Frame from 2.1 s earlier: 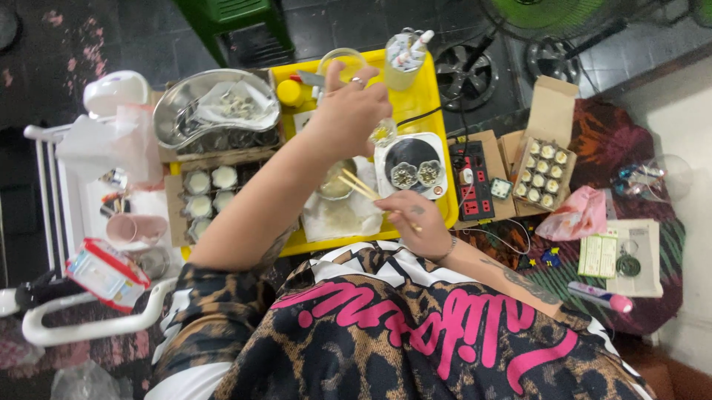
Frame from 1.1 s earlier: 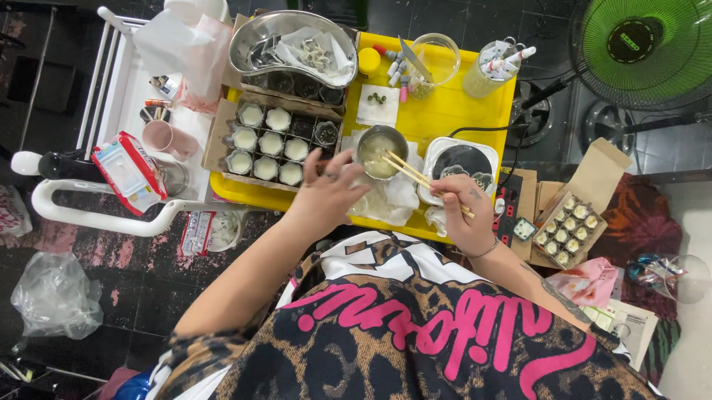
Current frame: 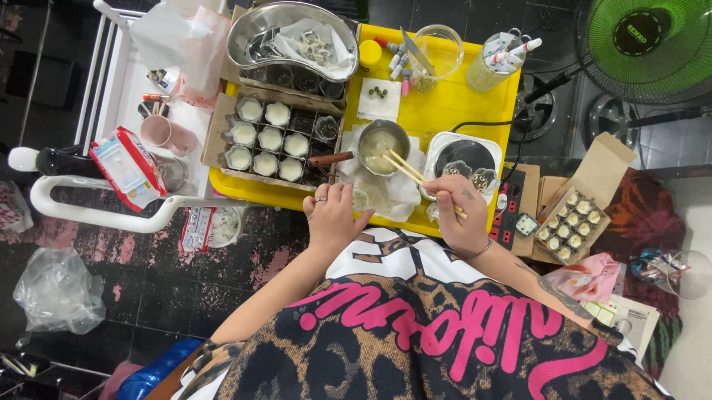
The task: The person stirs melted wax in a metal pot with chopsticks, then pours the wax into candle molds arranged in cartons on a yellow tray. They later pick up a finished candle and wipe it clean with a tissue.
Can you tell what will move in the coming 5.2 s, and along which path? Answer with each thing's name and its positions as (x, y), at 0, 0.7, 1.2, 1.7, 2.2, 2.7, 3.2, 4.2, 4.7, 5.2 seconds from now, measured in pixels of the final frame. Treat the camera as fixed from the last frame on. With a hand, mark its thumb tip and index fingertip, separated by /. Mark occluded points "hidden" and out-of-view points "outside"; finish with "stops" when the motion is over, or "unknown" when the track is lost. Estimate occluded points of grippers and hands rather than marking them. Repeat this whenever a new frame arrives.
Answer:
pair of wooden chopsticks: (423, 182) (426, 180) (428, 179) (459, 165) (520, 140) (518, 143) (511, 141) (462, 163) stops
small metal pot with wooden handle: (383, 148) (383, 148) (383, 148) (383, 148) (383, 148) (383, 148) (383, 148) (391, 144) (397, 140) (399, 130)
empty flower-shaped glass holder: (456, 171) (456, 171) (456, 171) (456, 171) (457, 174) (458, 177) (435, 184) (392, 199) stops
left hand: (370, 212)/(348, 184) (360, 214)/(351, 188) (367, 200)/(359, 172) (406, 203)/(402, 186) (472, 201)/(469, 161) (453, 184)/(452, 170) (392, 197)/(391, 190) (363, 169)/(358, 131) (356, 154)/(372, 127) (367, 157)/(368, 119)
right hand: (438, 190)/(430, 188) (443, 188)/(433, 186) (442, 187)/(434, 184) (498, 168)/(475, 161) (589, 135)/(556, 129) (584, 139)/(552, 135) (578, 137)/(547, 133) (508, 157)/(481, 155) stops

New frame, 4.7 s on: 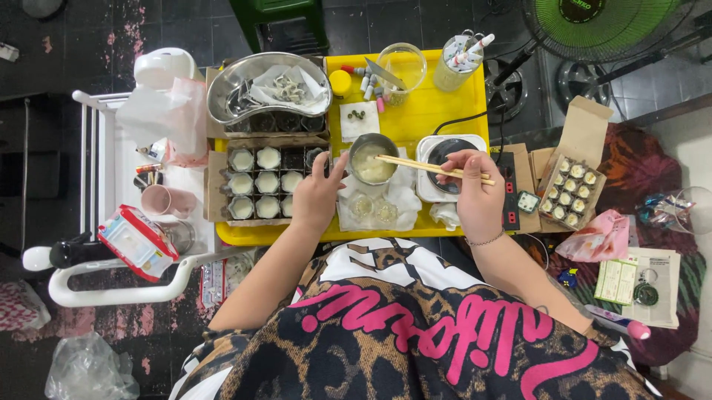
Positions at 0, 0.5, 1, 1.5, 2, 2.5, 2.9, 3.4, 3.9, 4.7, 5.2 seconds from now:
pair of wooden chopsticks: (435, 169) (436, 166) (443, 152) (531, 168) (527, 177) (526, 175) (545, 174) (562, 176) (560, 170) (545, 169) (524, 165)
empty flower-shaped glass holder: (467, 178) (467, 178) (467, 178) (467, 178) (467, 178) (467, 178) (467, 178) (471, 182) (469, 183) (425, 192) (399, 198)
left hand: (339, 183)/(346, 155) (350, 183)/(341, 149) (358, 191)/(353, 172) (399, 208)/(398, 198) (414, 219)/(414, 222) (426, 235)/(428, 232) (469, 207)/(461, 186) (477, 202)/(469, 178) (472, 204)/(462, 179) (406, 215)/(394, 191) (414, 216)/(403, 192)
right hand: (475, 158)/(452, 159) (475, 155)/(453, 156) (486, 140)/(460, 142) (617, 167)/(574, 161) (612, 176)/(568, 174) (607, 173)/(567, 170) (631, 183)/(588, 178) (649, 191)/(604, 183) (645, 185)/(603, 176) (630, 176)/(591, 171) (607, 169)/(568, 165)

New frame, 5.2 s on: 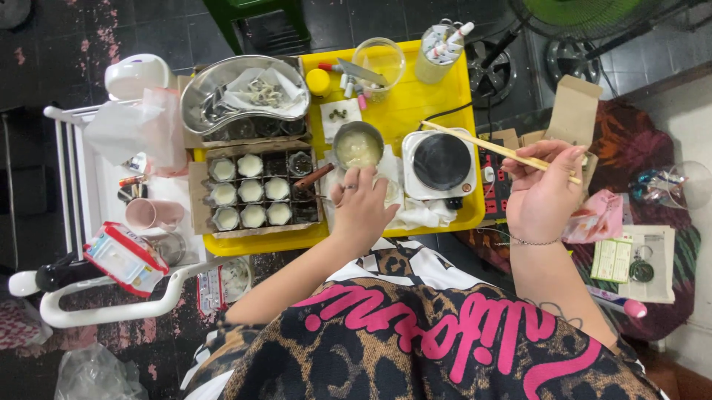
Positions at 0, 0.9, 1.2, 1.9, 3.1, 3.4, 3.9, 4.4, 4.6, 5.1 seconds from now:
pair of wooden chopsticks: (501, 150) (426, 159) (436, 161) (449, 163) (395, 182) (386, 189) (405, 194) (413, 186) (418, 186) (412, 185)
glass holder filled with white wax: (277, 189) (277, 189) (277, 189) (272, 187) (254, 171) (296, 163) (335, 155) (342, 151) stops
left hand: (396, 209)/(383, 185) (280, 201)/(261, 189) (284, 197)/(263, 189) (284, 202)/(258, 181) (257, 176)/(239, 161) (295, 168)/(283, 152) (339, 168)/(327, 142) (346, 162)/(334, 138) stops
right hand: (583, 150)/(545, 148) (498, 153)/(466, 154) (508, 157)/(475, 156) (522, 157)/(489, 159) (422, 188)/(408, 187) (397, 202)/(397, 207) (438, 210)/(429, 208) (447, 196)/(441, 192) (457, 194)/(450, 192) (443, 185)/(436, 185)

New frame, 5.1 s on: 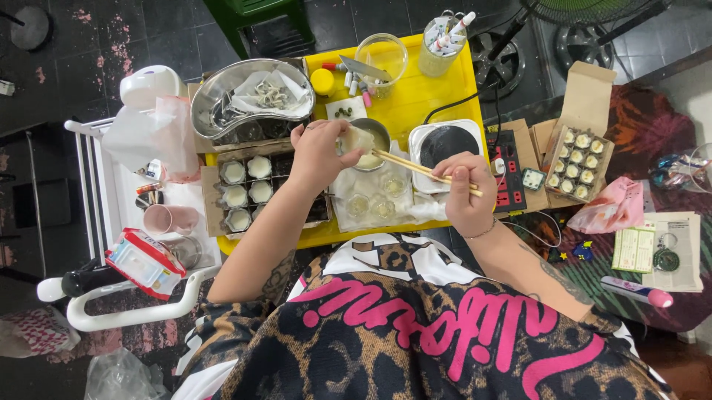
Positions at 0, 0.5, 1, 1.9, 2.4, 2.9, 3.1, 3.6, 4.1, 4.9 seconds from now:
pair of wooden chopsticks: (426, 171) (420, 181) (420, 175) (435, 178) (413, 187) (411, 181) (411, 182) (408, 184) stops
glass holder filled with white wax: (356, 141) (356, 141) (346, 138) (342, 134) (344, 137) (344, 132) (346, 131) stops
left hand: (359, 154)/(347, 129) (355, 152)/(344, 129) (340, 155)/(343, 124) (338, 147)/(341, 121) (340, 144)/(343, 125) (339, 139)/(338, 122) (341, 136)/(338, 123) (343, 135)/(341, 126) (348, 135)/(343, 122) (357, 134)/(340, 125)
right hand: (458, 169)/(451, 170) (440, 186)/(438, 190) (445, 180)/(431, 183) (477, 187)/(458, 196) (441, 208)/(436, 211) (431, 197)/(432, 201) (433, 196)/(433, 203) (425, 198)/(428, 203) (424, 198)/(426, 203) (422, 208)/(426, 211)

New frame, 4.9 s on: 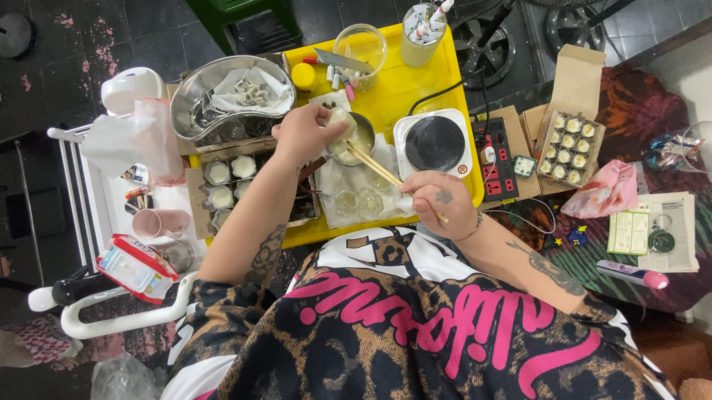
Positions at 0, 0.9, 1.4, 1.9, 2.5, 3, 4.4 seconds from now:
left hand: (347, 128)/(330, 120) (344, 126)/(331, 130) (349, 126)/(332, 124) (329, 132)/(322, 118) (326, 128)/(321, 128) (330, 127)/(327, 132) (337, 130)/(326, 133)
right hand: (413, 200)/(418, 202) (405, 196)/(412, 200) (397, 202)/(406, 206) (406, 191)/(413, 197) (402, 190)/(407, 194) (403, 193)/(405, 195) (406, 199)/(409, 203)

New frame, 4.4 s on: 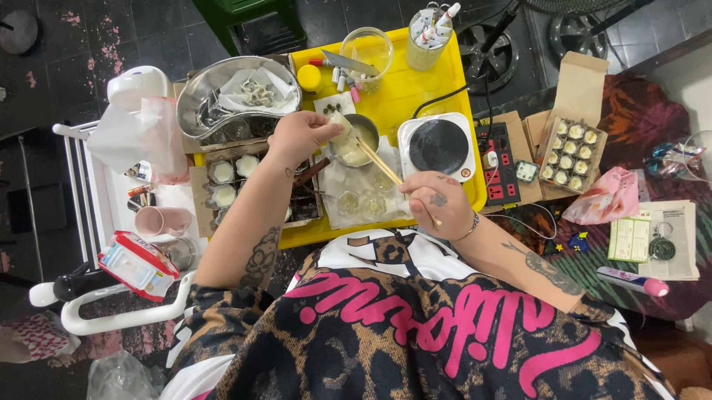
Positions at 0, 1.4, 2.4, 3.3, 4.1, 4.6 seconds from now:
pair of wooden chopsticks: (397, 180) (417, 171) (380, 165) (381, 166) (381, 166) hidden
crumpled white tissue: hidden (420, 204) hidden (430, 199) (473, 188) (374, 129)
left hand: (342, 130)/(330, 133) (336, 149)/(333, 122) (330, 130)/(324, 116) (336, 135)/(324, 117) (341, 142)/(327, 120) (352, 153)/(333, 119)
right hand: (410, 198)/(413, 202) (443, 175)/(440, 189) (394, 186)/(406, 184) (420, 212)/(425, 194) (478, 195)/(491, 177) (392, 130)/(369, 118)

